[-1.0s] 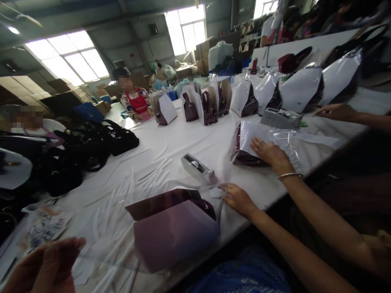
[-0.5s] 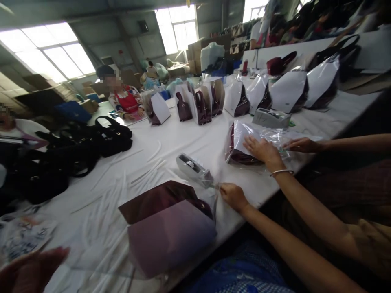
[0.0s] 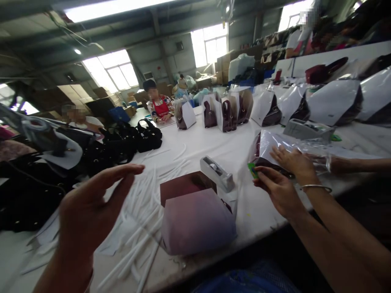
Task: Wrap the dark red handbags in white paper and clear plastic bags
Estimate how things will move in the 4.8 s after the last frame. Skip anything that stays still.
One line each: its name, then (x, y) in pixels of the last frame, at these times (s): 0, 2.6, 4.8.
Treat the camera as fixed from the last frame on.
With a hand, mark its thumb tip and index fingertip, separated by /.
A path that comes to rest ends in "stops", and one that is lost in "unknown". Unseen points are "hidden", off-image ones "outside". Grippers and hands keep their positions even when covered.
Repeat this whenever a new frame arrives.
clear plastic bag with green sticker: (195, 203) (183, 226) (181, 216)
left hand: (141, 180)/(147, 170) (82, 216)/(83, 192) (113, 217)/(116, 206)
right hand: (257, 174)/(256, 171) (265, 192)/(260, 176) (245, 194)/(242, 188)

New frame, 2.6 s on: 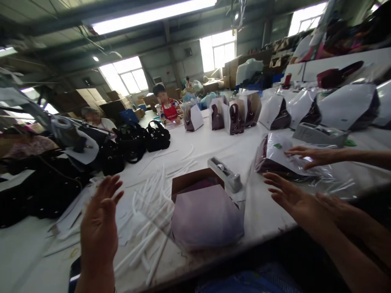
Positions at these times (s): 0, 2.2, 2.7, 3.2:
clear plastic bag with green sticker: (194, 214) (191, 208) (206, 208) (202, 214)
left hand: (111, 198)/(109, 179) (131, 204)/(131, 197) (150, 206)/(155, 202) (149, 206)/(153, 204)
right hand: (271, 190)/(266, 175) (251, 190)/(249, 186) unknown

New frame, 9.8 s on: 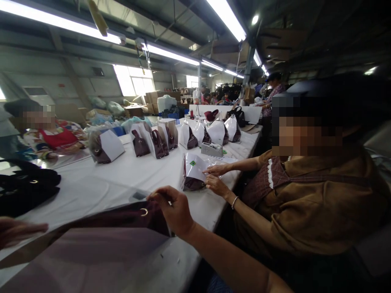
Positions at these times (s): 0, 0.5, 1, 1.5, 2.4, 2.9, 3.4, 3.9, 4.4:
dark red handbag wrapped in white paper: (92, 254) outside outside outside outside outside outside outside outside
clear plastic bag with green sticker: (95, 240) outside outside outside outside outside outside outside outside
right hand: (153, 195)/(151, 196) outside outside (178, 276)/(174, 281) outside unknown

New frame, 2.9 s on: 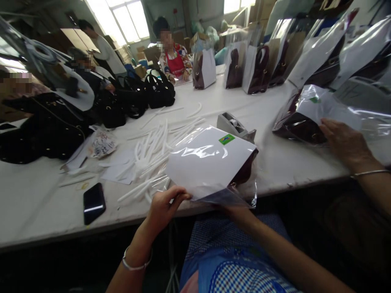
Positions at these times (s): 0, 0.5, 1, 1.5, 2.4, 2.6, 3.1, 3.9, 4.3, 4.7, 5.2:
dark red handbag wrapped in white paper: (211, 163) (209, 166) (207, 168) (208, 168) (207, 166) (205, 165) (207, 166) (207, 167) (206, 167) stops
clear plastic bag with green sticker: (211, 169) (210, 176) (207, 176) (207, 171) (205, 168) (205, 167) (206, 169) (205, 169) (204, 170) stops
piece of clear tape: hidden hidden hidden hidden hidden hidden hidden hidden (254, 128) (257, 145) (272, 143)
left hand: (186, 197)/(188, 197) (184, 208)/(187, 208) (183, 216)/(188, 213) (182, 200)/(185, 204) (183, 196)/(178, 189) (193, 197)/(197, 189) (204, 192)/(206, 179) stops

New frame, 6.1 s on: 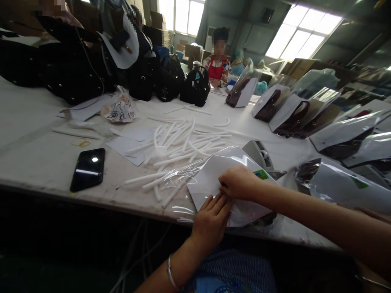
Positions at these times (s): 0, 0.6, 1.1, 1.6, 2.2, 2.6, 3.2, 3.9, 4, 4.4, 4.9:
dark red handbag wrapped in white paper: (231, 187) (231, 188) (232, 188) (230, 186) (238, 184) (236, 185) (238, 190) (236, 185) (235, 178) (240, 171) (242, 172)
clear plastic bag with green sticker: (225, 188) (225, 190) (227, 188) (226, 187) (235, 186) (234, 186) (234, 191) (232, 194) (236, 193) (244, 188) (236, 183)
piece of clear tape: (220, 187) (220, 180) (222, 178) hidden hidden hidden hidden hidden hidden hidden hidden
left hand: (228, 213)/(234, 200) (228, 213)/(234, 201) (227, 213)/(234, 201) (227, 213)/(234, 200) (227, 214)/(231, 202) (226, 214)/(233, 202) (218, 192)/(229, 174) (215, 188)/(211, 153) (218, 191)/(210, 158) (206, 203)/(220, 192) (212, 209)/(229, 211)
right hand: (222, 188)/(225, 187) (224, 186)/(224, 180) (223, 175)/(231, 174) (238, 186)/(245, 189) (223, 202)/(222, 187) (271, 206)/(283, 189) (271, 211)/(292, 201) (276, 175)/(289, 162) (271, 154)/(274, 144) (266, 165)/(265, 155) (234, 238)/(240, 225)

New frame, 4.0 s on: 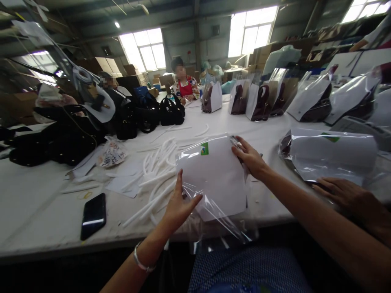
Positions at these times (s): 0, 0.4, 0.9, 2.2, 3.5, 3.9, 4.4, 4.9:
clear plastic bag with green sticker: (215, 191) (219, 184) (217, 182) (216, 181) (216, 182) (217, 179) (214, 173) (215, 172)
left hand: (199, 195)/(181, 170) (191, 210)/(198, 196) (202, 214)/(216, 210) (197, 215)/(208, 209) (199, 211)/(205, 207) (197, 204)/(204, 203) (204, 196)/(203, 197) (205, 195)/(204, 189)
right hand: (233, 147)/(236, 136) (232, 157)/(230, 148) (232, 234)/(227, 219) (236, 225)/(224, 216) (235, 220)/(225, 212) (239, 219)/(231, 208) (234, 202)/(234, 203) (232, 196)/(233, 203)

